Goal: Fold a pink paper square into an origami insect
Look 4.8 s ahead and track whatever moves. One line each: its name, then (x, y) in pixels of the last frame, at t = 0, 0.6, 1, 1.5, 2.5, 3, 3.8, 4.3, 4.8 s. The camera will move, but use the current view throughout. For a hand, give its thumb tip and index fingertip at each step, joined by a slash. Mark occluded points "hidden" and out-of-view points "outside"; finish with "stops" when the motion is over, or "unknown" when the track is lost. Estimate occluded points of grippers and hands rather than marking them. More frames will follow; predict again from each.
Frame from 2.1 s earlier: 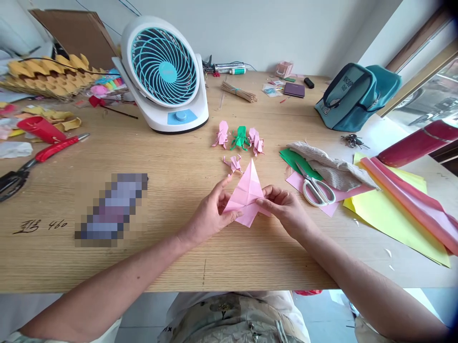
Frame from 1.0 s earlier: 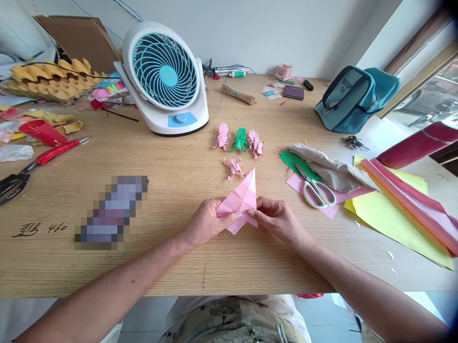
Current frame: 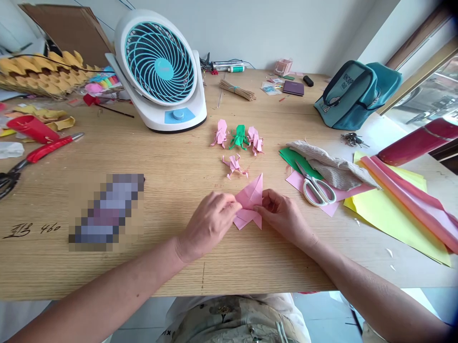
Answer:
left hand: (234, 213)/(242, 209) (243, 232)/(255, 224) (243, 233)/(256, 224) (243, 235)/(258, 226) (243, 237)/(260, 229) (243, 237)/(259, 228) (242, 235)/(256, 230) (242, 216)/(238, 195) (243, 218)/(242, 207)
right hand: (256, 207)/(263, 209) (259, 202)/(259, 193) (262, 198)/(262, 189) (262, 198)/(263, 198) (265, 195)/(262, 195) (266, 195)/(261, 192) (262, 222)/(272, 220) (259, 214)/(266, 215) (255, 212)/(260, 217)

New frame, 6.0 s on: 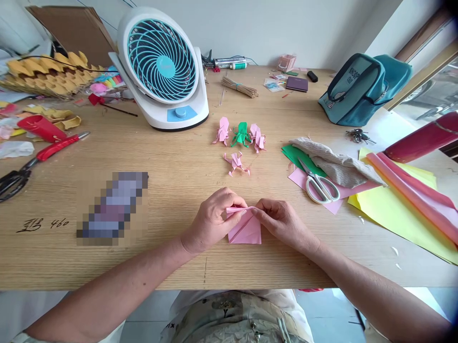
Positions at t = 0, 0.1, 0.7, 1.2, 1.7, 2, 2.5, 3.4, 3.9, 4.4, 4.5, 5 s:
folded pink origami paper: (245, 226) (245, 226) (248, 222) (245, 226) (247, 226) (249, 219) (247, 220) (244, 217) stops
left hand: (243, 208)/(245, 212) (242, 210)/(246, 213) (237, 212)/(250, 214) (240, 211)/(240, 217) (243, 220)/(249, 224) (232, 217)/(252, 219) (250, 225)/(243, 200) (244, 217)/(245, 206) (235, 219)/(242, 214) (233, 220)/(243, 212) (233, 220)/(243, 212) (236, 222)/(247, 209)
right hand: (251, 210)/(260, 223) (252, 209)/(260, 222) (255, 207)/(259, 218) (253, 211)/(259, 223) (254, 210)/(259, 221) (260, 206)/(261, 215) (258, 208)/(257, 215) (253, 213)/(252, 213) (253, 208)/(252, 213) (253, 207)/(250, 212) stops

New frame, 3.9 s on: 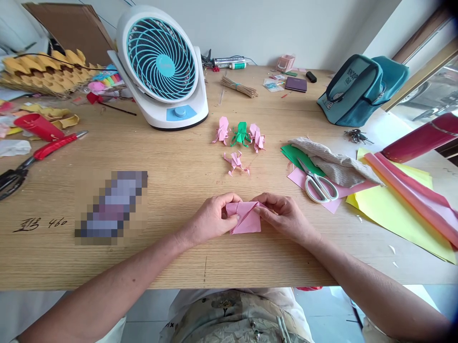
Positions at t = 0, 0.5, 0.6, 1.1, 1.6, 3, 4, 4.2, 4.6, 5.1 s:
folded pink origami paper: (245, 217) (244, 215) (244, 215) (244, 217) (243, 221) (245, 225) (248, 222) (248, 222) (250, 225) (250, 226)
left hand: (234, 218)/(242, 213) (232, 220)/(243, 211) (233, 220)/(243, 211) (236, 221)/(247, 208) (246, 211)/(246, 216) (251, 216)/(240, 221) (259, 219)/(245, 231) (258, 217)/(244, 231) (255, 212)/(245, 231) (252, 217)/(228, 226)

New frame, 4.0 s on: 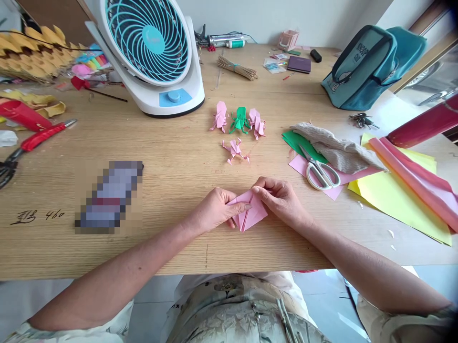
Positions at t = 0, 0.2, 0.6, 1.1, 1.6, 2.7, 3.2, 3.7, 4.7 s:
folded pink origami paper: (248, 210) (248, 210) (250, 213) (250, 214) (247, 209) (255, 202) (255, 202) (257, 200) (255, 193)
left hand: (259, 207)/(245, 219) (258, 205)/(244, 219) (255, 200)/(245, 218) (252, 205)/(228, 214) (245, 199)/(226, 208) (249, 198)/(236, 216) (254, 203)/(245, 217) (259, 212)/(250, 219) (257, 211)/(251, 216)
right hand: (252, 188)/(256, 199) (251, 189)/(256, 199) (252, 192)/(255, 201) (249, 197)/(252, 203) (248, 197)/(249, 197) (259, 186)/(261, 190) (259, 185)/(262, 190) (262, 181)/(263, 186) (262, 186)/(261, 182)

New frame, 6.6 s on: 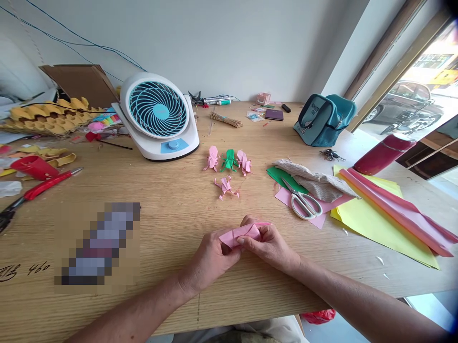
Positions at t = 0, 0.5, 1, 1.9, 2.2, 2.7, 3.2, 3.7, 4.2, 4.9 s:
folded pink origami paper: (240, 233) (241, 234) (239, 234) (244, 224) (243, 227) (239, 247) (237, 247) (237, 246) (240, 242) (244, 234)
left hand: (245, 245)/(250, 237) (248, 245)/(249, 239) (245, 246)/(249, 241) (242, 242)/(237, 248) (244, 245)/(238, 248) (241, 231)/(239, 239) (235, 229)/(232, 238) (237, 229)/(232, 239) (233, 228)/(223, 243) (237, 234)/(227, 241)
right hand: (238, 244)/(240, 248) (238, 241)/(239, 246) (238, 242)/(245, 247) (242, 230)/(244, 230) (243, 226)/(248, 235) (232, 249)/(241, 246) (233, 246)/(250, 250) (230, 249)/(250, 250) (233, 242)/(256, 246) (238, 231)/(259, 240)

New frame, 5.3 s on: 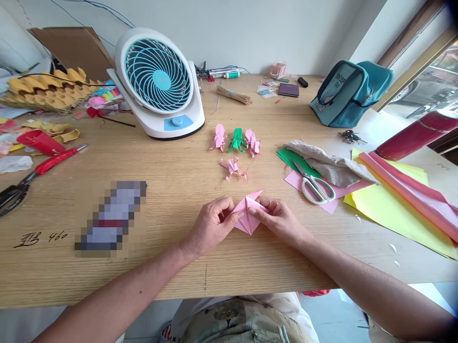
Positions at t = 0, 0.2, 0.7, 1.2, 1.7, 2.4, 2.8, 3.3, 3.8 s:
folded pink origami paper: (248, 212) (248, 214) (245, 216) (243, 219) (246, 221) (244, 215) stops
left hand: (240, 212)/(227, 221) (241, 213)/(230, 222) (240, 214)/(227, 222) (236, 219)/(232, 214) (248, 228)/(247, 221) (238, 226)/(238, 231) (235, 227)/(234, 232) (244, 225)/(241, 231) (240, 222)/(240, 227)
right hand: (247, 211)/(252, 218) (246, 211)/(252, 218) (250, 208)/(253, 207) (254, 216)/(249, 199) (261, 216)/(250, 218) (254, 223)/(252, 227) (257, 221)/(255, 225) (258, 225)/(254, 227) (255, 222)/(252, 222)

